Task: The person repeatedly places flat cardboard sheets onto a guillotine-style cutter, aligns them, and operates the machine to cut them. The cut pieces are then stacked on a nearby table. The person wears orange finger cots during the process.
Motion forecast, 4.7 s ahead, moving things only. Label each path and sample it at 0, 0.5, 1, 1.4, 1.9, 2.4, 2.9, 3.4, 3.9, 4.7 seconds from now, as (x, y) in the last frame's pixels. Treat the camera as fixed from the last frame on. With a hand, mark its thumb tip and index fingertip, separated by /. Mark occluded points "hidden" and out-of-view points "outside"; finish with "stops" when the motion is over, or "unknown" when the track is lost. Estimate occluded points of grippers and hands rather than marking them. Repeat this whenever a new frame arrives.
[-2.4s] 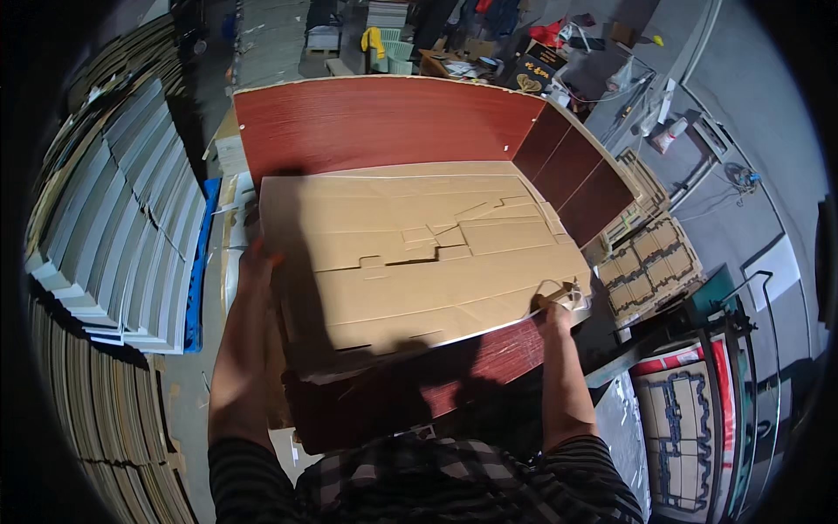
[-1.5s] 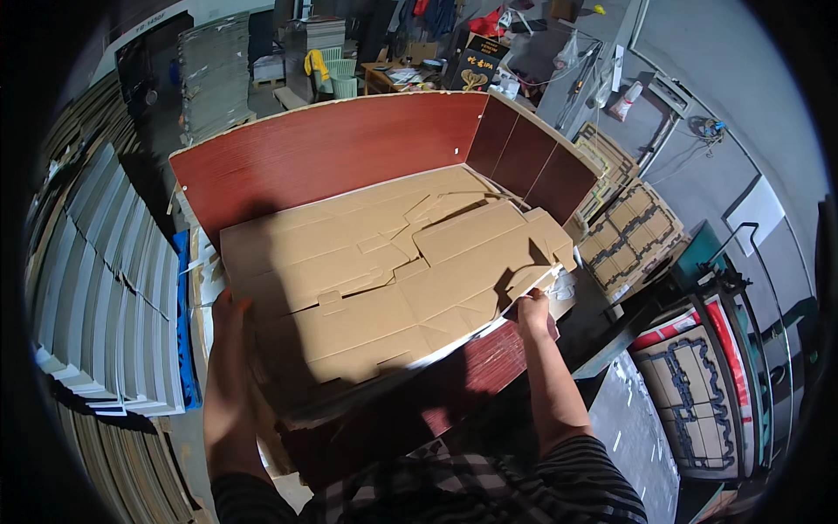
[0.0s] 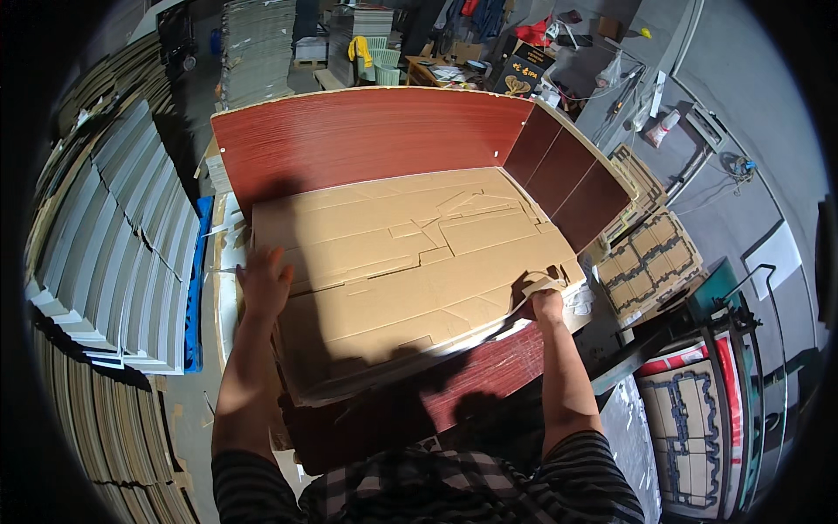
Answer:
die-cut cardboard sheet with loose flaps: (412, 258) (413, 263) (425, 254) (405, 257) (399, 265) (407, 269) (399, 268) (415, 264) (448, 288) (448, 288)
left hand: (285, 274)/(272, 249) (288, 265)/(274, 251) (244, 268)/(258, 260) (253, 284)/(253, 275) (304, 272)/(281, 252) (307, 274)/(286, 248) (302, 256)/(280, 234) (311, 258)/(293, 232) (442, 371)/(461, 340) (564, 472)/(576, 456)
right hand: (533, 294)/(535, 284) (475, 312)/(492, 280) (466, 302)/(482, 275) (458, 314)/(468, 277) (441, 341)/(455, 301) (389, 370)/(415, 330) (377, 366)/(408, 332) (381, 370)/(409, 335) (390, 487)/(402, 464) outside

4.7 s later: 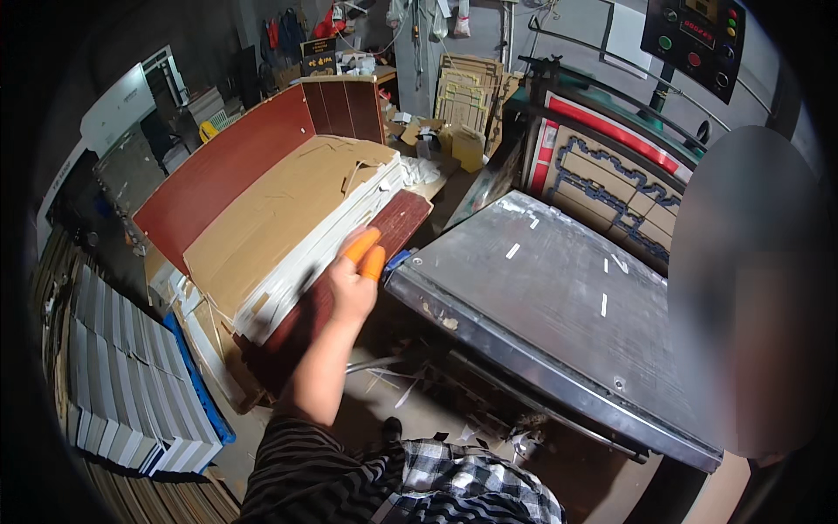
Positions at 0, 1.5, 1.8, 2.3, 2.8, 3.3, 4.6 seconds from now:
die-cut cardboard sheet with loose flaps: (278, 214) (288, 207) (288, 205) (292, 201) (283, 203) stops
left hand: (380, 247)/(374, 228) (337, 189)/(326, 179) (335, 188)/(324, 178) unknown
right hand: (524, 478)/(525, 473) (402, 189)/(394, 181) (405, 179)/(413, 173) (374, 176)/(384, 173) (382, 193)/(402, 188) (395, 217)/(410, 201) outside

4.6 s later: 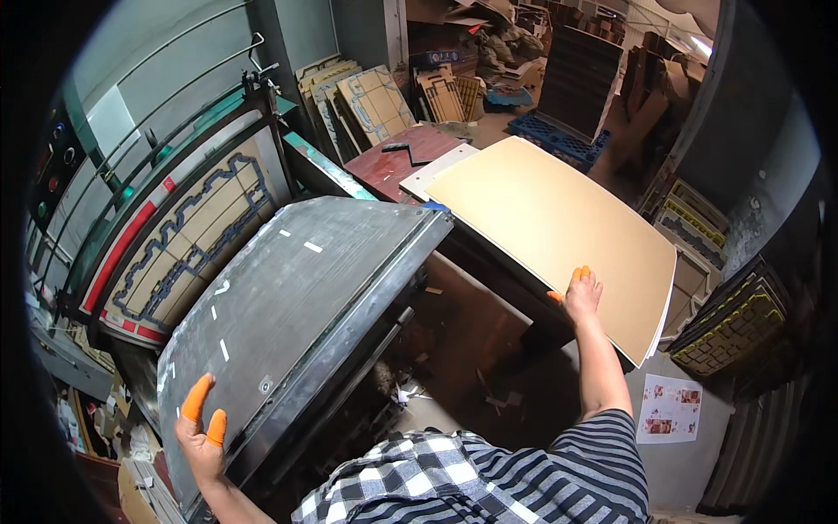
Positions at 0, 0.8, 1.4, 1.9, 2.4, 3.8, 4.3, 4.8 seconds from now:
brown cardboard sheet: (563, 229) (167, 306) (177, 380) (172, 360) (166, 356) (159, 349) (141, 363) (141, 363)
left hand: (223, 412)/(206, 381) (226, 453)/(204, 438) (229, 416)/(214, 407) (219, 403)/(206, 397) (246, 394)/(230, 379) (254, 386)/(240, 371) (264, 389)/(250, 377) (263, 386)/(245, 372)
right hand: (553, 292)/(580, 270) (339, 251)/(316, 239) (301, 345)/(297, 316) (281, 336)/(281, 309) (281, 325)/(285, 295) (273, 308)/(282, 287) (117, 168)/(109, 149) (105, 151)/(97, 136)

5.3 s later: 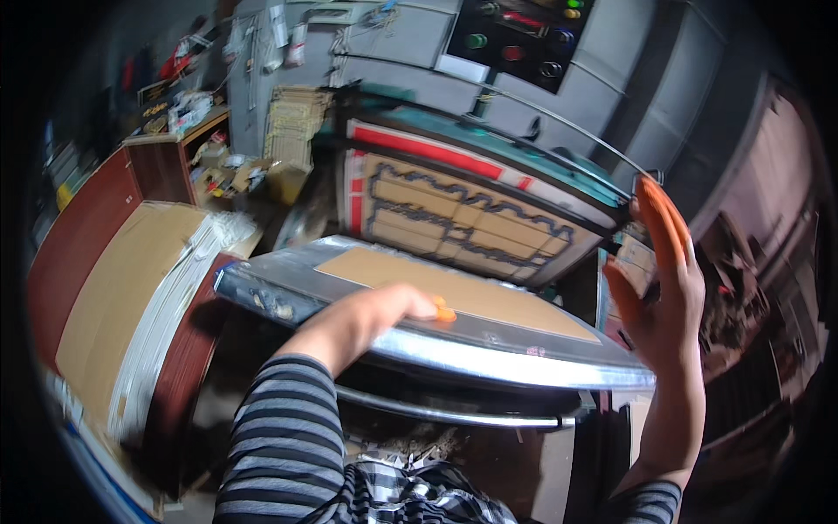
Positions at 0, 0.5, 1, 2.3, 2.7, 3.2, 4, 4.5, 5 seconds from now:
brown cardboard sheet: (452, 291) hidden hidden (441, 399) (390, 377) (68, 309) (104, 308) (144, 270) (144, 270)
brown cardboard sheet: (663, 475) (663, 475) (663, 475) (663, 475) (663, 475) (663, 475) (663, 475) (663, 475) (658, 505)
left hand: (449, 318)/(442, 300) (515, 330)/(523, 319) (525, 341)/(528, 329) (342, 450)/(351, 431) (267, 377)/(273, 369) unknown
right hand: (617, 263)/(643, 200) (625, 463)/(649, 442) (594, 468)/(608, 456) (522, 466)/(547, 416) (496, 434)/(496, 407) (198, 297)/(173, 274) (224, 452)/(214, 436) (565, 468)/(583, 453) (610, 520)/(625, 520)

